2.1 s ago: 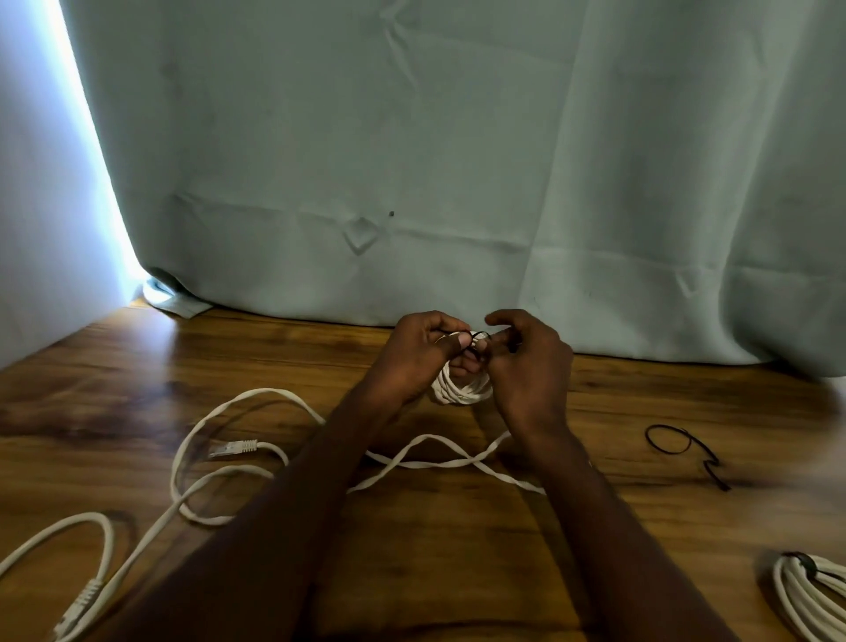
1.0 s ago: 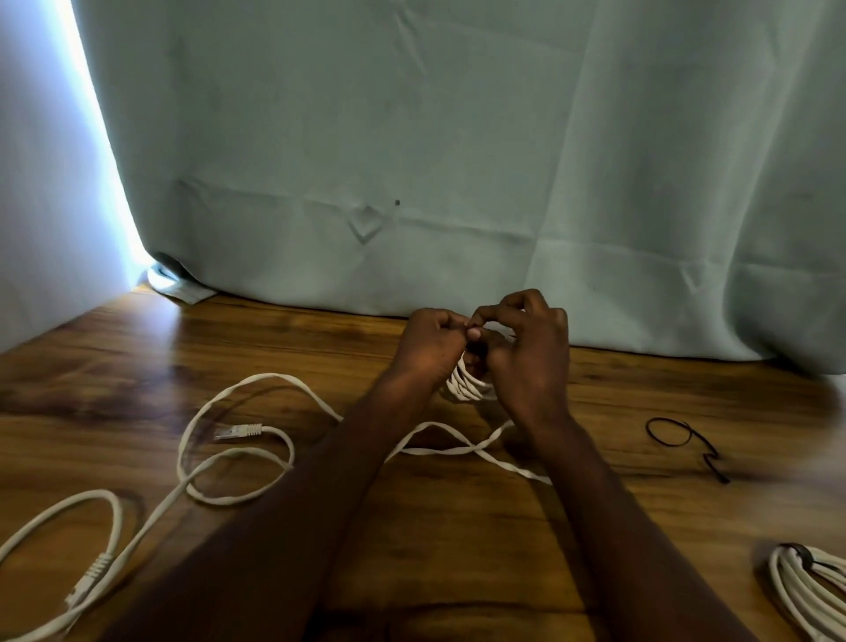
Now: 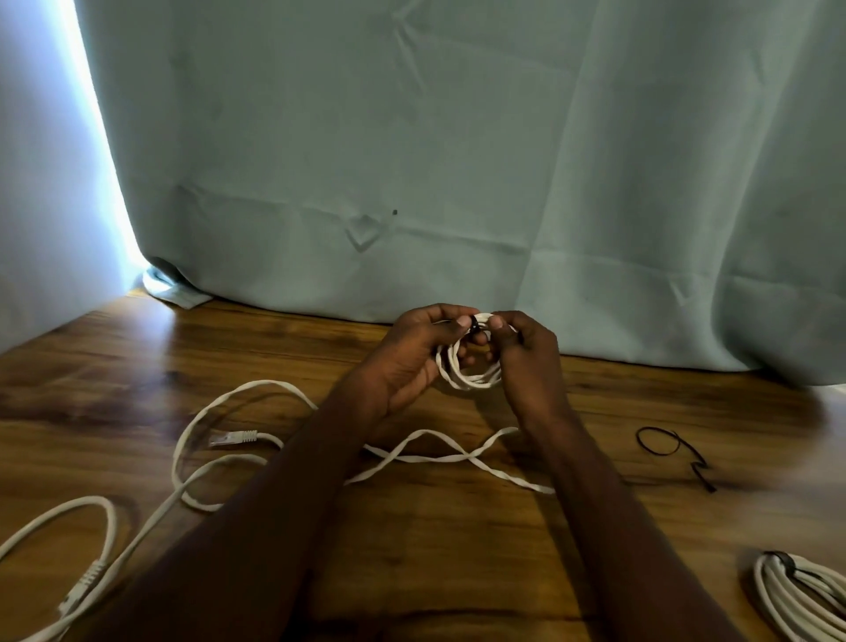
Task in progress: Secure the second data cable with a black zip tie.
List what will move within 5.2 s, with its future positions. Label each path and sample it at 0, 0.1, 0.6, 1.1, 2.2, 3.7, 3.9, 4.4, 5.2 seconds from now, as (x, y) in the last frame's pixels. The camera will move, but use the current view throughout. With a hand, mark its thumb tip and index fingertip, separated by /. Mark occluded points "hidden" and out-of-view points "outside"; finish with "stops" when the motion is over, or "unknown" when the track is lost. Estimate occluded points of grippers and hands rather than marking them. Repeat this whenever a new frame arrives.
coiled white data cable: (469, 355) (468, 355) (478, 345) (478, 338) (467, 356) (501, 364) (473, 359) (447, 357) (493, 384)
black zip tie: (476, 326) (475, 326) (490, 322) (489, 312) (480, 313) (500, 336) (467, 333) (454, 338) (506, 343)
left hand: (463, 320)/(477, 321) (471, 321)/(478, 321) (481, 321)/(477, 307) (457, 326)/(461, 317) (473, 334)/(471, 297) (500, 359)/(502, 335) (464, 344)/(469, 325) (441, 332)/(451, 327) (486, 365)/(496, 310)
right hand: (500, 319)/(483, 323) (496, 320)/(478, 323) (512, 308)/(488, 312) (511, 315)/(498, 320) (472, 316)/(476, 320) (531, 332)/(528, 347) (532, 310)/(539, 302) (465, 358)/(455, 325) (507, 317)/(505, 312)

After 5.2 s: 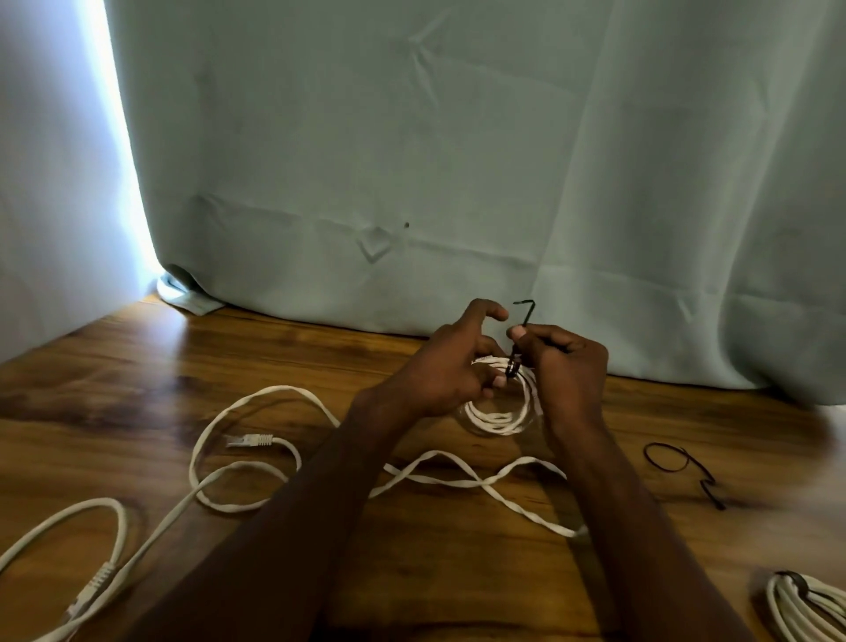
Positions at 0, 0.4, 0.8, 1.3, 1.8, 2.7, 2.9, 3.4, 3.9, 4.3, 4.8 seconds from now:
coiled white data cable: (502, 396) (514, 389) (473, 367) (445, 364) (449, 380) (490, 387) (489, 385) (494, 385) (499, 381) (464, 377) (465, 366)
black zip tie: (516, 355) (521, 363) (459, 338) (452, 337) (453, 350) (499, 358) (496, 362) (501, 364) (497, 353) (459, 347) (466, 338)
left hand: (495, 376)/(506, 322) (499, 368)/(530, 346) (451, 348)/(454, 342) (445, 350)/(452, 347) (439, 359)/(454, 371) (474, 377)/(493, 361) (477, 368)/(497, 342) (480, 370)/(497, 355) (493, 372)/(502, 358) (449, 354)/(456, 364) (452, 349)/(463, 341)
right hand: (517, 329)/(515, 324) (526, 354)/(518, 348) (495, 334)/(492, 332) (469, 357)/(469, 347) (473, 371)/(462, 347) (499, 343)/(500, 340) (502, 345)/(501, 344) (507, 340)/(504, 341) (501, 364)/(496, 365) (485, 347)/(477, 337) (503, 333)/(493, 330)

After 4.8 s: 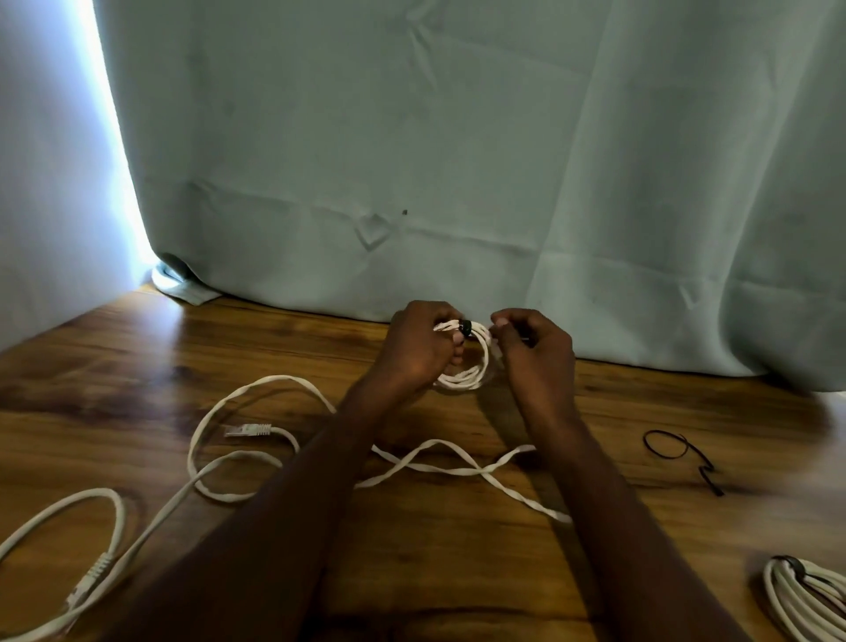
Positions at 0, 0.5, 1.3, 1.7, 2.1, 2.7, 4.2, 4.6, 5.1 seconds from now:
coiled white data cable: (464, 355) (479, 364) (478, 372) (482, 369) (467, 349) (462, 355) (468, 343) (476, 348) (479, 352)
black zip tie: (465, 327) (483, 340) (488, 354) (489, 341) (472, 318) (469, 326) (471, 311) (482, 315) (489, 322)
left hand: (451, 338)/(462, 330) (474, 351)/(491, 333) (467, 354)/(485, 336) (475, 352)/(490, 333) (462, 339)/(472, 313) (459, 325)/(469, 340) (477, 327)/(471, 312) (488, 333)/(481, 313) (490, 335)/(485, 315)
right hand: (503, 322)/(493, 318) (492, 335)/(482, 336) (500, 337)/(491, 328) (509, 328)/(500, 301) (485, 326)/(484, 300) (487, 342)/(486, 324) (502, 323)/(502, 295) (516, 318)/(532, 297) (503, 326)/(526, 294)

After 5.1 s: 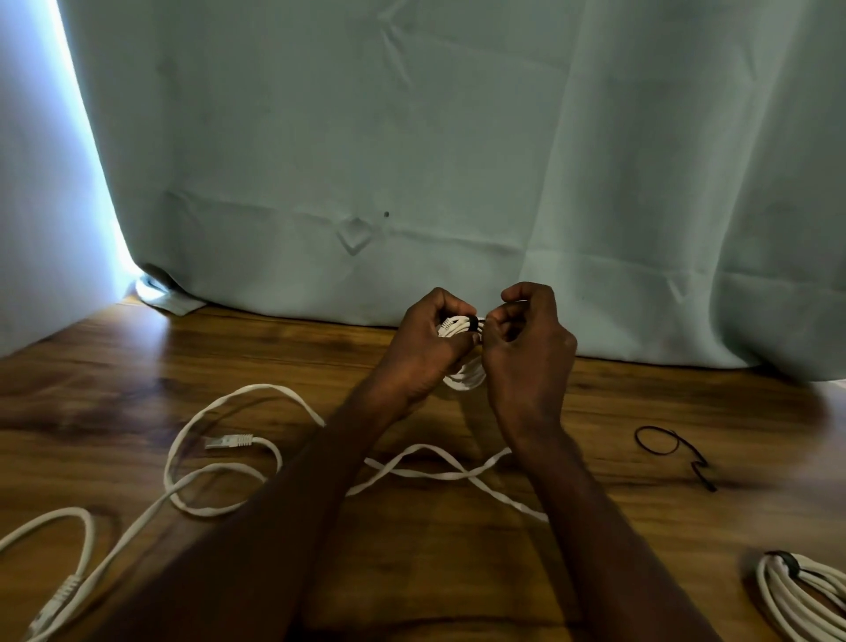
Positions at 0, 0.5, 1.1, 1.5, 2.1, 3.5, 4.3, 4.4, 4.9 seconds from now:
black zip tie: (473, 323) (472, 324) (465, 314) (469, 324) (462, 324) (461, 311) (453, 319) (459, 325) (442, 316)
left hand: (475, 336)/(470, 316) (476, 335)/(470, 316) (471, 326)/(462, 308) (473, 337)/(468, 317) (463, 336)/(459, 318) (464, 325)/(458, 304) (457, 330)/(455, 318) (457, 327)/(459, 329) (438, 332)/(451, 316)
right hand: (487, 326)/(509, 293) (490, 321)/(506, 301) (484, 313)/(486, 313) (492, 337)/(480, 328) (477, 325)/(471, 322) (507, 292)/(498, 292) (484, 322)/(473, 312) (482, 326)/(471, 315) (471, 321)/(467, 313)

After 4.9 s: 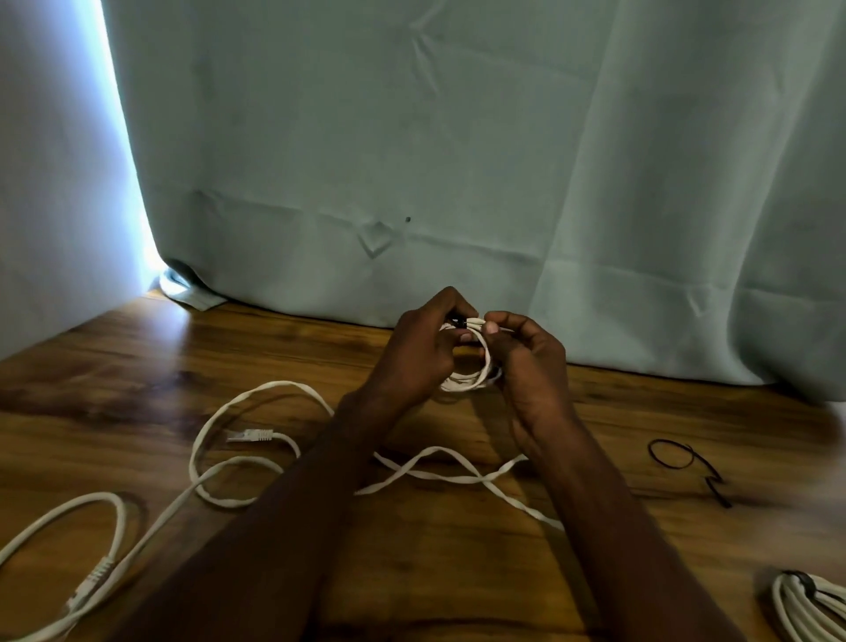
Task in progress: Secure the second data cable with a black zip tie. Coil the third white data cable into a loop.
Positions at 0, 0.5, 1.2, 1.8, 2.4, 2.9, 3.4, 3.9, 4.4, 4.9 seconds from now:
coiled white data cable: (469, 356) (473, 364) (471, 361) (486, 334) (495, 335) outside outside outside outside outside
black zip tie: (460, 322) (464, 341) (470, 335) (493, 305) (475, 317) (444, 613) (497, 609) (549, 604) hidden hidden
left hand: (456, 337)/(469, 322) (461, 344)/(466, 334) (463, 327)/(476, 329) (466, 339)/(466, 324) (449, 288)/(476, 319) (459, 559)/(465, 558) (394, 548)/(407, 538) (525, 483)/(541, 484) (676, 532)/(649, 507) (546, 445)/(561, 435)
right hand: (489, 328)/(485, 319) (494, 336)/(491, 323) (492, 343)/(478, 325) (505, 332)/(511, 310) (498, 353)/(498, 313) (481, 535)/(460, 500) (403, 601)/(419, 504) (518, 641)/(520, 558) (842, 465)/outside (723, 400)/(702, 402)

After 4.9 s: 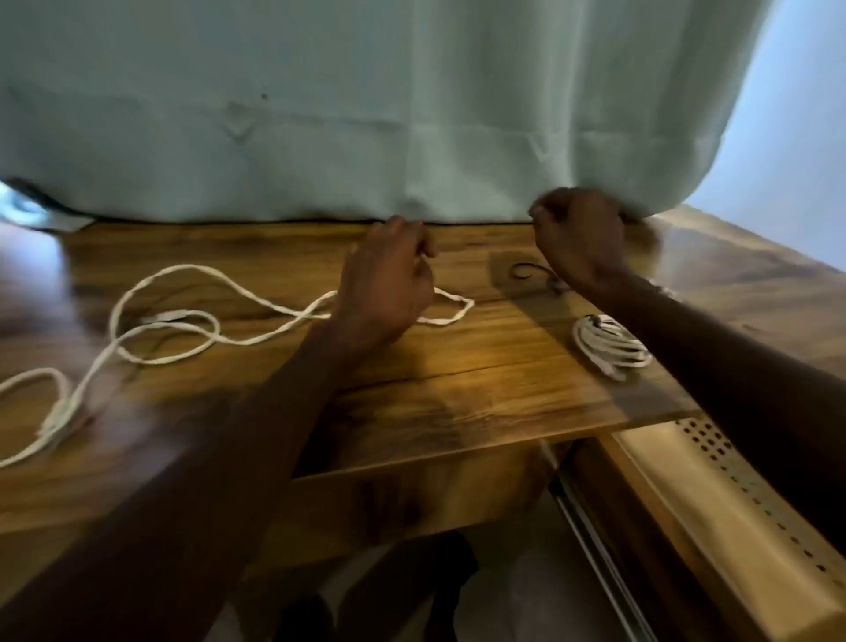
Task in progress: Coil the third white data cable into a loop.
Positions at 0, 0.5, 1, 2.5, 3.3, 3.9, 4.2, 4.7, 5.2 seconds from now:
twisted white data cable: (198, 326) (145, 296) (301, 239) (280, 233) (292, 248) (312, 233) (306, 208) (307, 221) (302, 223)
left hand: (416, 267)/(428, 259) (215, 230)/(226, 221) (190, 172)/(195, 226) (110, 130)/(146, 121) (259, 186)/(266, 214) (301, 206)/(311, 230) (285, 190)/(298, 232) (247, 163)/(264, 176) (247, 172)/(250, 175)
right hand: (538, 207)/(530, 216) (249, 278)/(267, 286) (358, 192)/(357, 203) (290, 246)/(300, 264) (302, 183)/(302, 198) (349, 157)/(352, 190) (349, 141)/(351, 168) (323, 199)/(336, 225) (315, 210)/(333, 233)

